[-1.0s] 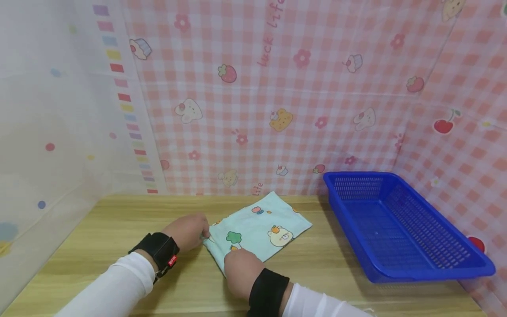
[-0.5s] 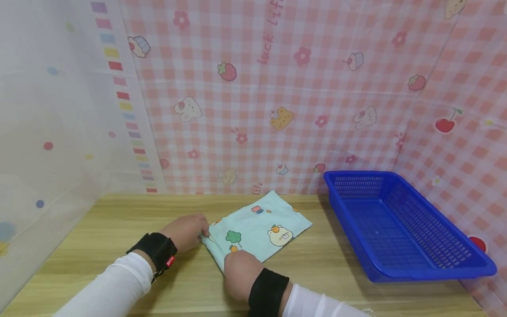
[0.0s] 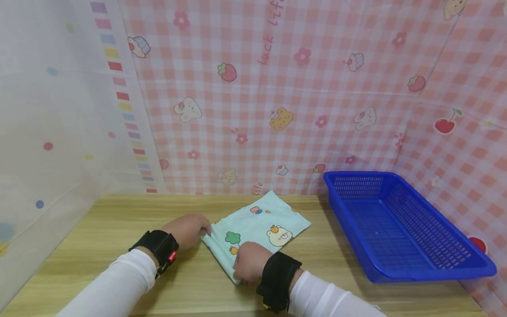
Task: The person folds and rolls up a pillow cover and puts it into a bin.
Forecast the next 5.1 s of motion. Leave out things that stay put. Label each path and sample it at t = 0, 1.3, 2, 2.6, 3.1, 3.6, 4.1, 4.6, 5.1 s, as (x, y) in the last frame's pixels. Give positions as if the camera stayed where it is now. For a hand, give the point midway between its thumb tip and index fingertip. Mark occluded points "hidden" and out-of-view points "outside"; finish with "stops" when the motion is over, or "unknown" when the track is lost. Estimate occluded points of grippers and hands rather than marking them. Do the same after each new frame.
right hand: (238, 271) (234, 272) (242, 269) (243, 267) (237, 272) (237, 269) (238, 268) (245, 266) (247, 264)

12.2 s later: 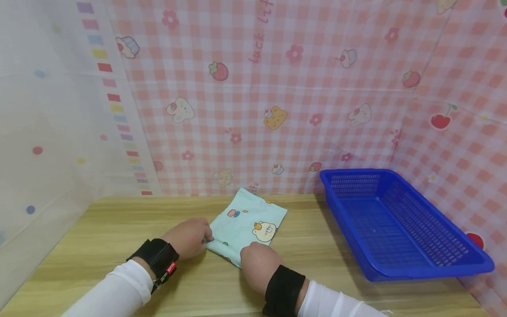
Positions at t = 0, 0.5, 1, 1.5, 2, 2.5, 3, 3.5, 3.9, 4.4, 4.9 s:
light blue cartoon-print pillow cover: (245, 226) (243, 226) (240, 230) (238, 235) (237, 234) (237, 233) (235, 233) (241, 236) stops
left hand: (208, 239) (207, 241) (207, 246) (209, 253) (209, 251) (211, 249) (211, 254) (216, 263) (218, 261) (218, 254) (218, 249)
right hand: (249, 260) (249, 260) (252, 259) (261, 258) (262, 255) (266, 253) (262, 248) (268, 257) (271, 255) (272, 253) (270, 249)

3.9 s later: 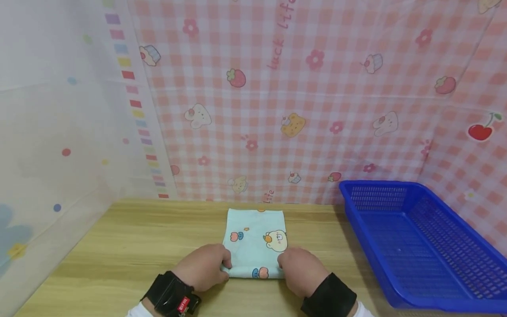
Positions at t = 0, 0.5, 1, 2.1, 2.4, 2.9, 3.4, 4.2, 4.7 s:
left hand: (229, 270) (230, 263) (230, 257) (229, 266) (230, 262) (229, 256) (229, 258) (229, 266) (229, 265)

